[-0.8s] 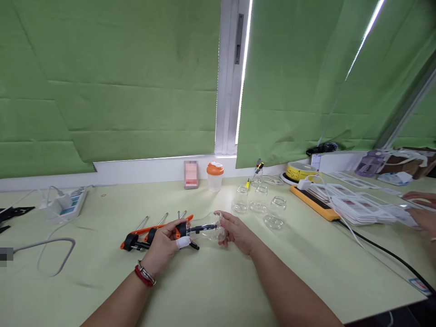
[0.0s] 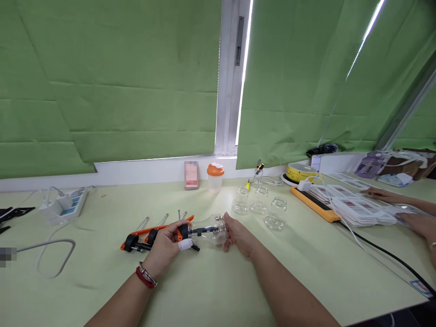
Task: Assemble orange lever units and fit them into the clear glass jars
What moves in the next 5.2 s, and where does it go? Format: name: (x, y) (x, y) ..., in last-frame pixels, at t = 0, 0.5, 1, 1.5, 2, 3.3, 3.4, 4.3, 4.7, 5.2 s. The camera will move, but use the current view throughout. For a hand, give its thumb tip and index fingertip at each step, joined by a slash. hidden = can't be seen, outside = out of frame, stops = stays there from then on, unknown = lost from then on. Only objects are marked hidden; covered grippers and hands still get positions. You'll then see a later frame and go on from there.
right hand: (225, 214)/(215, 220) (222, 223)/(216, 211) (223, 217)/(214, 218) (222, 223)/(216, 212) (224, 216)/(214, 222) (225, 214)/(215, 227) (225, 214)/(215, 224) (221, 225)/(215, 214) stops

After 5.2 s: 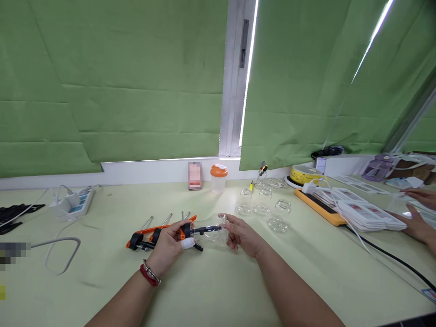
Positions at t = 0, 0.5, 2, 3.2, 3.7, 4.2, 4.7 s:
clear glass jar: (213, 230) (213, 230) (219, 218) (222, 200) stops
orange and black lever unit: (187, 230) (188, 230) (215, 203) (223, 186) stops
clear glass jar: (245, 203) (245, 203) (245, 203) (245, 203) (242, 200) (236, 209) (236, 210)
orange and black lever unit: (196, 246) (196, 246) (178, 233) (189, 240) stops
left hand: (196, 240)/(194, 221) (196, 240)/(194, 222) (171, 239)/(181, 222) (191, 250)/(197, 229) (191, 252)/(196, 236) (194, 251)/(196, 238) (194, 252)/(195, 241)
right hand: (225, 222)/(219, 216) (225, 222)/(219, 216) (217, 226)/(224, 208) (240, 202)/(253, 192) (237, 208)/(249, 197) (232, 215)/(239, 199) unknown

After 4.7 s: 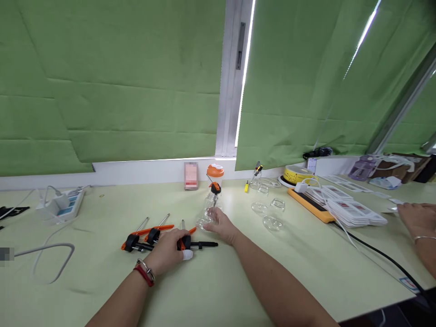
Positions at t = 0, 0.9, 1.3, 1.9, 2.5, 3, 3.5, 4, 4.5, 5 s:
clear glass jar: (235, 209) (236, 211) (233, 217) (233, 223) (218, 234) stops
orange and black lever unit: (187, 243) (182, 230) (182, 228) (182, 228) (192, 236) stops
left hand: (191, 252)/(193, 241) (188, 239)/(186, 224) (190, 236)/(185, 224) (191, 236)/(186, 223) (201, 246)/(196, 232) stops

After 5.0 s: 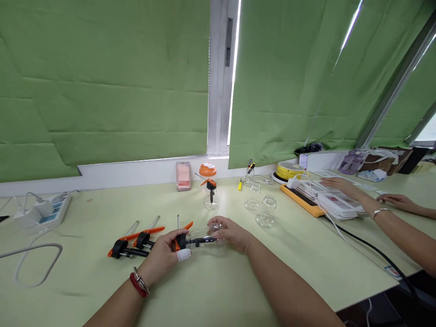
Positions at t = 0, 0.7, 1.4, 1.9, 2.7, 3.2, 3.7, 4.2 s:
left hand: (191, 251)/(191, 233) (187, 246)/(186, 231) stops
right hand: (213, 236)/(209, 226) (219, 234)/(213, 218) (218, 231)/(211, 216) (216, 222)/(210, 228) (218, 230)/(210, 220) (218, 220)/(211, 227) (217, 225)/(211, 226) (219, 233)/(211, 214)

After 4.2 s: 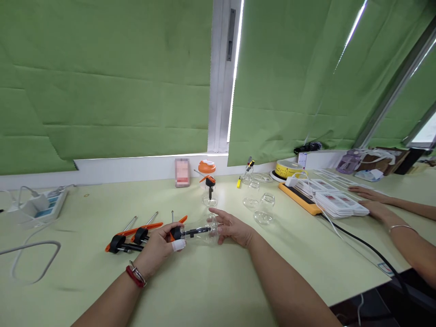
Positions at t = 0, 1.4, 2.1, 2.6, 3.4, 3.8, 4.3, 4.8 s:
right hand: (217, 229)/(210, 210) (215, 231)/(210, 218) (216, 234)/(210, 215) (214, 221)/(211, 230) (215, 222)/(208, 221) (215, 232)/(209, 217) (217, 235)/(210, 212) (216, 226)/(209, 221)

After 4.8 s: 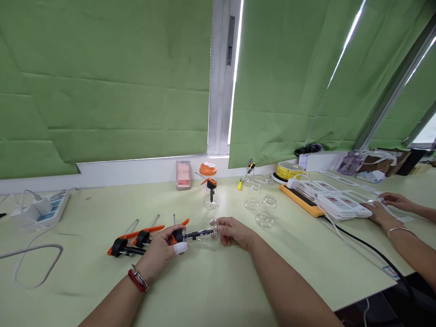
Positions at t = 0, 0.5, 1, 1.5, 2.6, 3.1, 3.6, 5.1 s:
clear glass jar: (204, 233) (205, 233) (205, 234) (204, 233) (205, 232) (204, 233) (204, 233) (225, 206)
orange and black lever unit: (179, 236) (179, 235) (179, 235) (179, 235) (180, 236) (179, 236) (180, 236) (221, 197)
left hand: (188, 243)/(187, 228) (189, 244)/(187, 228) (189, 244)/(188, 228) (189, 242)/(187, 228) (188, 245)/(187, 226) (189, 245)/(188, 228) (189, 245)/(188, 228) (174, 229)/(165, 208)
right hand: (218, 229)/(210, 224) (215, 229)/(209, 228) (218, 236)/(211, 223) (218, 241)/(211, 217) (217, 231)/(210, 223) (216, 231)/(210, 225) (216, 237)/(209, 219) (222, 211)/(226, 197)

